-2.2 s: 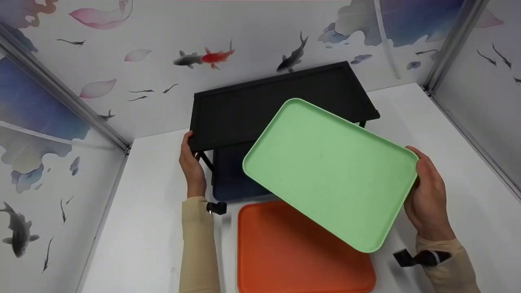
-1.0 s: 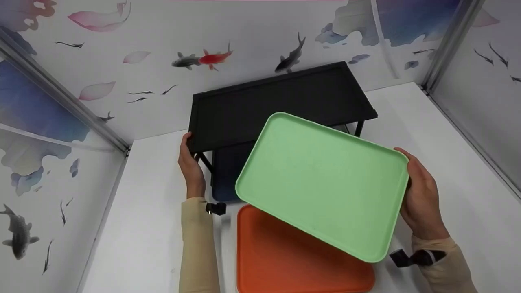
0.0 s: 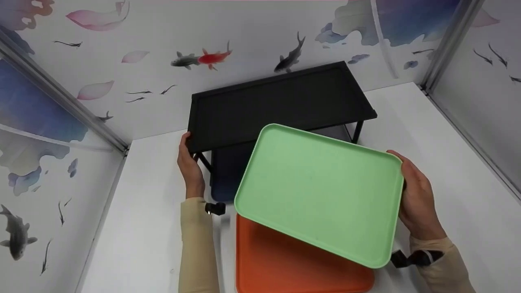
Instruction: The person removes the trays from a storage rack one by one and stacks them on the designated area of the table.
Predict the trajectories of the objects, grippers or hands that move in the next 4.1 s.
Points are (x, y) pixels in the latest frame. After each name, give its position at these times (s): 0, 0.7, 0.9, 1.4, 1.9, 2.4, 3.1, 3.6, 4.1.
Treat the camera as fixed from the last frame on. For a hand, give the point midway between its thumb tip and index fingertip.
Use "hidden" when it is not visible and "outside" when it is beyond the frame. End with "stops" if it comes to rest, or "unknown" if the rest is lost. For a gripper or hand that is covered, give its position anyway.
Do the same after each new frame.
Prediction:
light green tray: (319, 193) (317, 201) (317, 204) (316, 209) (316, 213) (316, 220) (314, 226) (313, 228) (312, 230)
right hand: (397, 157) (392, 159) (390, 160) (385, 162) (381, 165) (375, 168) (367, 172) (364, 174) (362, 175)

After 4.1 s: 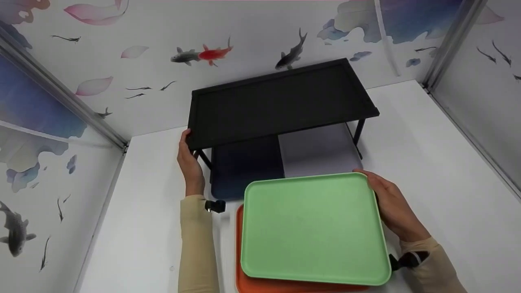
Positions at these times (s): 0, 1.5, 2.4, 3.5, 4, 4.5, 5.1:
light green tray: (313, 228) (307, 230) (301, 238) stops
right hand: (364, 174) (357, 184) (350, 195) (352, 165) (357, 157) (360, 157) (370, 167)

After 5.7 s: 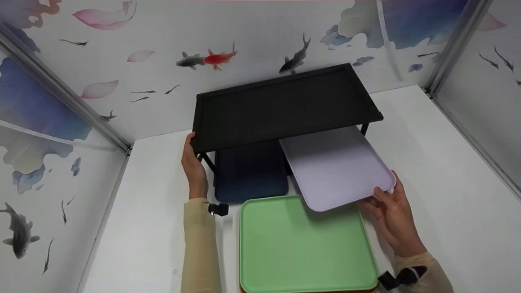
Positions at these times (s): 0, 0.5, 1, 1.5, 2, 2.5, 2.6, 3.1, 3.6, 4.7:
lavender tray: (334, 161) (336, 164) (335, 167) (336, 170) (334, 174) (333, 176) (333, 177) (331, 180) (330, 183) (326, 190)
right hand: (383, 177) (388, 177) (392, 178) (396, 178) stops

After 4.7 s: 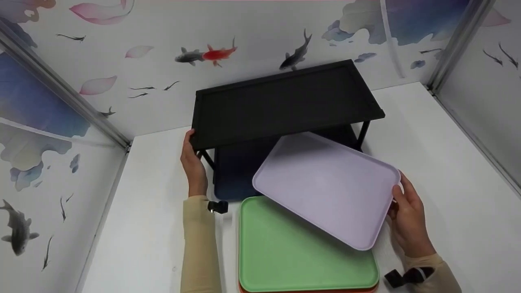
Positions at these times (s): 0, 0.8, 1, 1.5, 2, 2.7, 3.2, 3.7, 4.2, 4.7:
lavender tray: (326, 188) (324, 192) (324, 194) (322, 197) (319, 201) (317, 206) (316, 210) (315, 214) (315, 218) (314, 223)
right hand: (398, 178) (396, 179) (396, 179) (393, 180) (389, 180) (386, 180) (384, 181) (381, 182) (378, 183) (374, 184)

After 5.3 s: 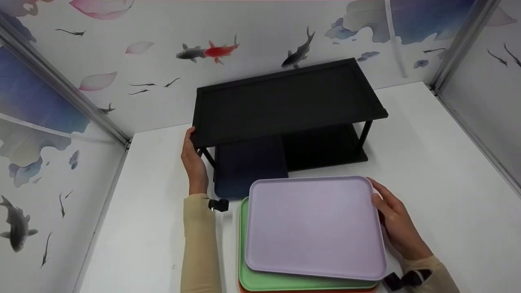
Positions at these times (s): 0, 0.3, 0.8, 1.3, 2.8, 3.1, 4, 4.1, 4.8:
lavender tray: (314, 227) (313, 229) (312, 233) (312, 236) (306, 239) stops
right hand: (372, 186) (370, 186) (366, 188) (363, 190) (359, 198) (358, 199) (329, 169) (322, 166) (290, 168)

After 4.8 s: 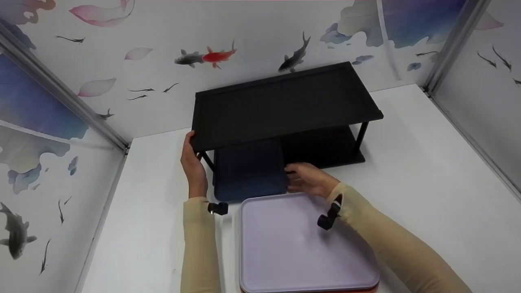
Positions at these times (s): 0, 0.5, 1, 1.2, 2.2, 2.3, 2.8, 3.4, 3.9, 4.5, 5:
dark navy blue tray: (249, 162) (255, 159) (257, 158) (258, 153) (265, 154) (268, 154) (285, 160) (308, 165) (323, 166) (334, 166) (335, 169)
right hand: (288, 170) (292, 164) (292, 164) (294, 160) (312, 156) (316, 157) (337, 161) (364, 165) (382, 170) (397, 172) (400, 174)

